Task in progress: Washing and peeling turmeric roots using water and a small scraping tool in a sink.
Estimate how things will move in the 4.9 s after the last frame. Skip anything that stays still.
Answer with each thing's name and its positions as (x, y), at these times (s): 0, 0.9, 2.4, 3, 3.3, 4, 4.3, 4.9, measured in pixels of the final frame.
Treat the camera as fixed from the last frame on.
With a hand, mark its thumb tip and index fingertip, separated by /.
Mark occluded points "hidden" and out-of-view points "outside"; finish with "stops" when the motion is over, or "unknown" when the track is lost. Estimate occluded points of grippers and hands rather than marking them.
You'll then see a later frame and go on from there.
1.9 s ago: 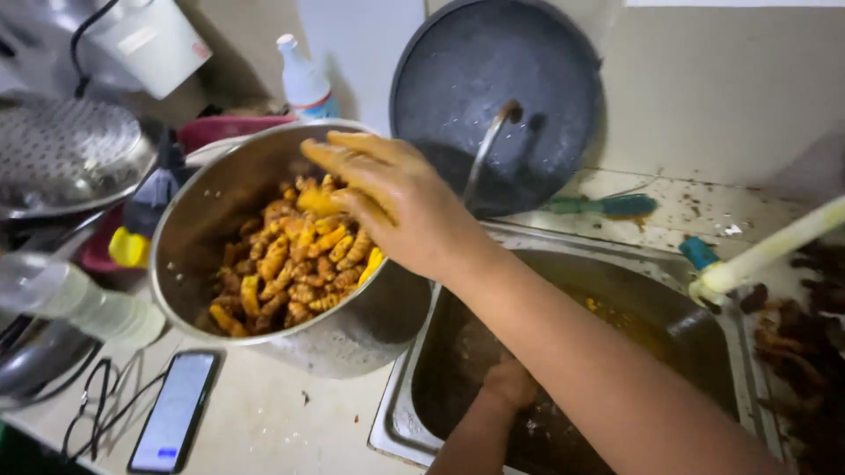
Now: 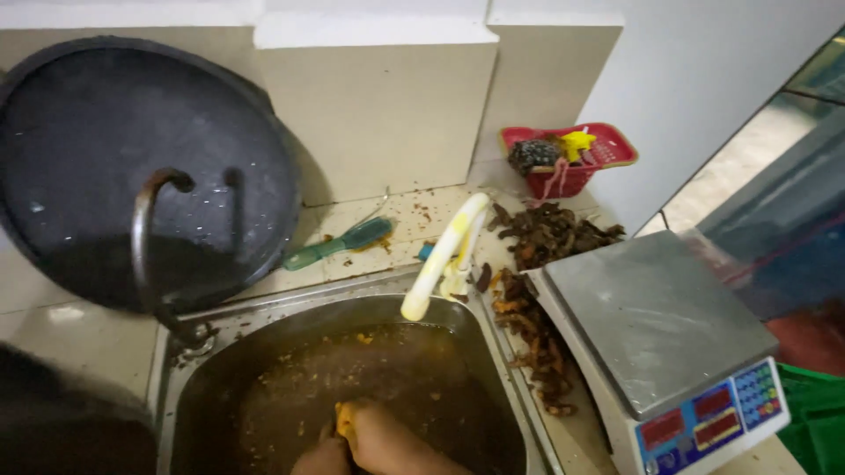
left hand: (347, 448)/(348, 439) (345, 443)/(348, 422) (344, 426)/(331, 397) (347, 420)/(342, 392) (343, 431)/(345, 390) (341, 431)/(345, 390) (338, 426)/(343, 385) (334, 412)/(320, 366)

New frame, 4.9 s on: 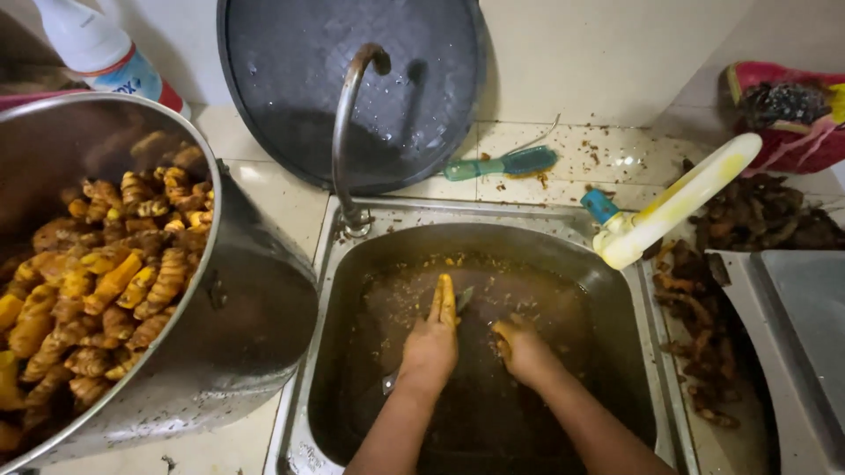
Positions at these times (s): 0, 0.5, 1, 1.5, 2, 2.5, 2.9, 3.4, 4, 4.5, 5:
small metal knife: (463, 301) (454, 296) (465, 306) (475, 330) (440, 367) (399, 410) (397, 400) (398, 404) (400, 409) (400, 403) (403, 388)
small turmeric root: hidden (489, 374) (498, 343) (505, 334) (496, 336) (497, 346) (492, 346) (498, 339) (499, 337) stops
left hand: (445, 329)/(443, 283) (450, 320)/(439, 290) (461, 318)/(466, 314) (479, 339)/(485, 320) (471, 334)/(478, 326) (468, 359)/(483, 328) (459, 349)/(464, 329) (496, 359)/(469, 333) (502, 357)/(478, 339) (508, 359)/(477, 338) (508, 364)/(496, 352)
right hand: (499, 345)/(488, 332) (478, 365)/(475, 368) (513, 333)/(491, 315) (511, 334)/(509, 305) (499, 337)/(495, 326) (496, 343)/(492, 332) (493, 342)/(489, 330) (499, 335)/(495, 322) (501, 329)/(490, 317) stops

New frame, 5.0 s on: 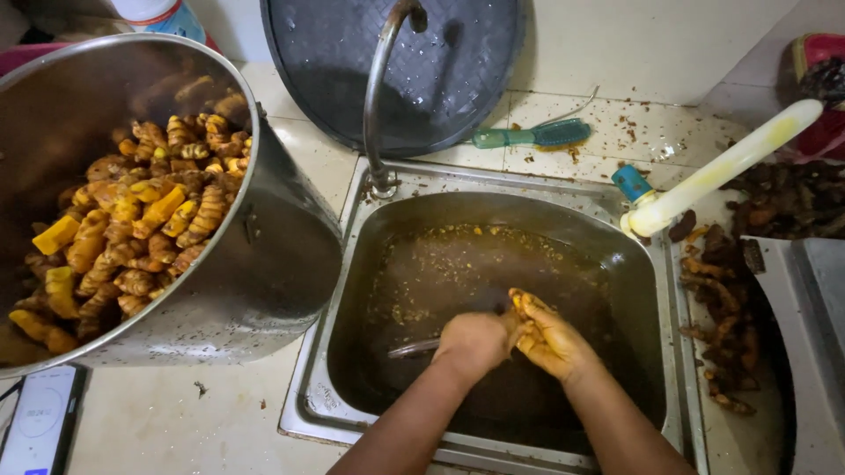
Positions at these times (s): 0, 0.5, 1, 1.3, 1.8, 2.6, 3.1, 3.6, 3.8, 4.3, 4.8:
left hand: (520, 335)/(510, 323) (520, 330)/(491, 304) (522, 329)/(503, 319) (521, 328)/(504, 316) (517, 330)/(492, 308) (520, 334)/(490, 307) (522, 334)/(509, 319) (527, 338)/(509, 330) (526, 334)/(504, 314) (529, 337)/(516, 318) (523, 342)/(506, 334)

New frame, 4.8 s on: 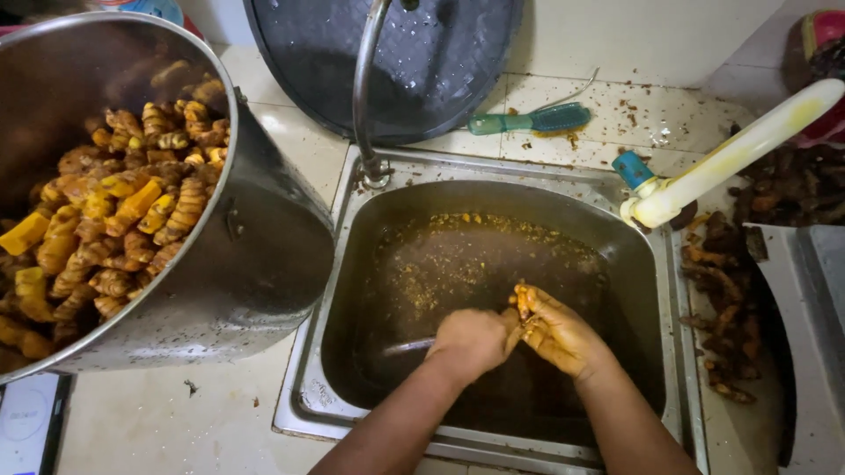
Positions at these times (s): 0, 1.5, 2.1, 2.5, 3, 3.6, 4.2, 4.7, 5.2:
left hand: (522, 333)/(504, 325) (519, 336)/(501, 305) (521, 338)/(504, 306) (520, 331)/(504, 303) (514, 332)/(498, 303) (520, 337)/(498, 308) (521, 335)/(503, 329) (522, 331)/(489, 313) (514, 330)/(494, 320)

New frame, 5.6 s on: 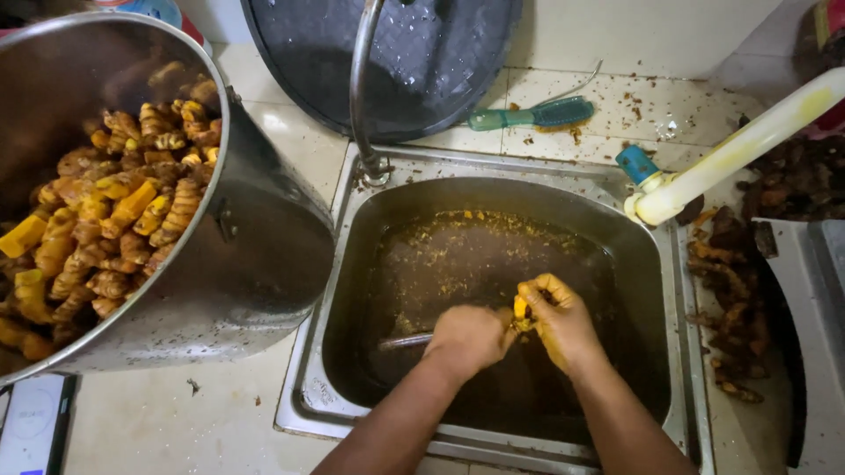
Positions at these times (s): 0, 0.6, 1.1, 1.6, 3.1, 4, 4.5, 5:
small metal knife: (407, 340) (390, 341) hidden hidden hidden (390, 373) (394, 375) (393, 360)
small turmeric root: (520, 309) (543, 306) (526, 312) (569, 328) hidden hidden hidden hidden
small turmeric root: hidden hidden (536, 331) (557, 339) (529, 324) (506, 332) (515, 334) (517, 336)
left hand: (516, 332)/(500, 326) (474, 319)/(468, 323) (519, 329)/(500, 296) (575, 388)/(560, 352) (490, 322)/(463, 287) (528, 364)/(487, 336) (533, 366)/(503, 333) (520, 370)/(506, 349)
right hand: (525, 286)/(528, 292) (532, 293)/(545, 295) (524, 283)/(524, 305) (568, 310)/(552, 311) (541, 319)/(528, 300) (515, 334)/(505, 321) (524, 335)/(510, 319) (526, 335)/(511, 323)

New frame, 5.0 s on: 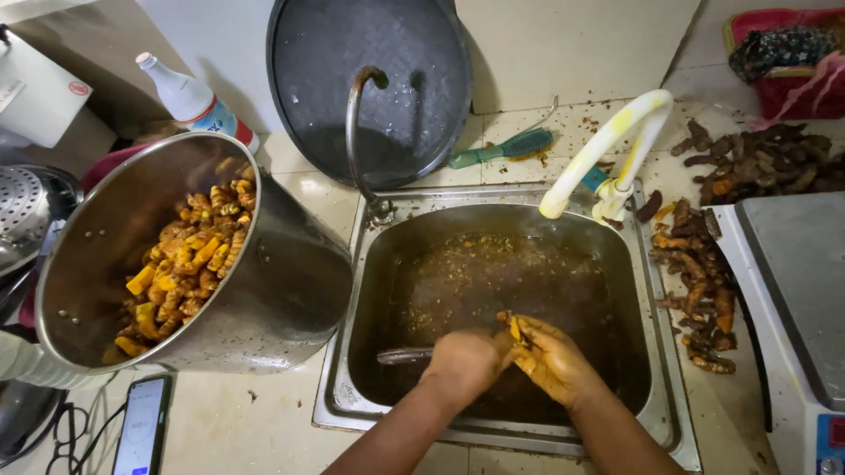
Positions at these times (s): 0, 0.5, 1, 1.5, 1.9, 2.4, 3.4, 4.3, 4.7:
small metal knife: (405, 355) (397, 340) (401, 337) (410, 346) (409, 341) (406, 340) (412, 347) (414, 335) (406, 337)
left hand: (514, 355)/(503, 340) (519, 351)/(487, 323) (518, 352)/(491, 328) (522, 351)/(496, 326) (520, 352)/(506, 338) (513, 352)/(495, 343) (521, 354)/(496, 330) stops

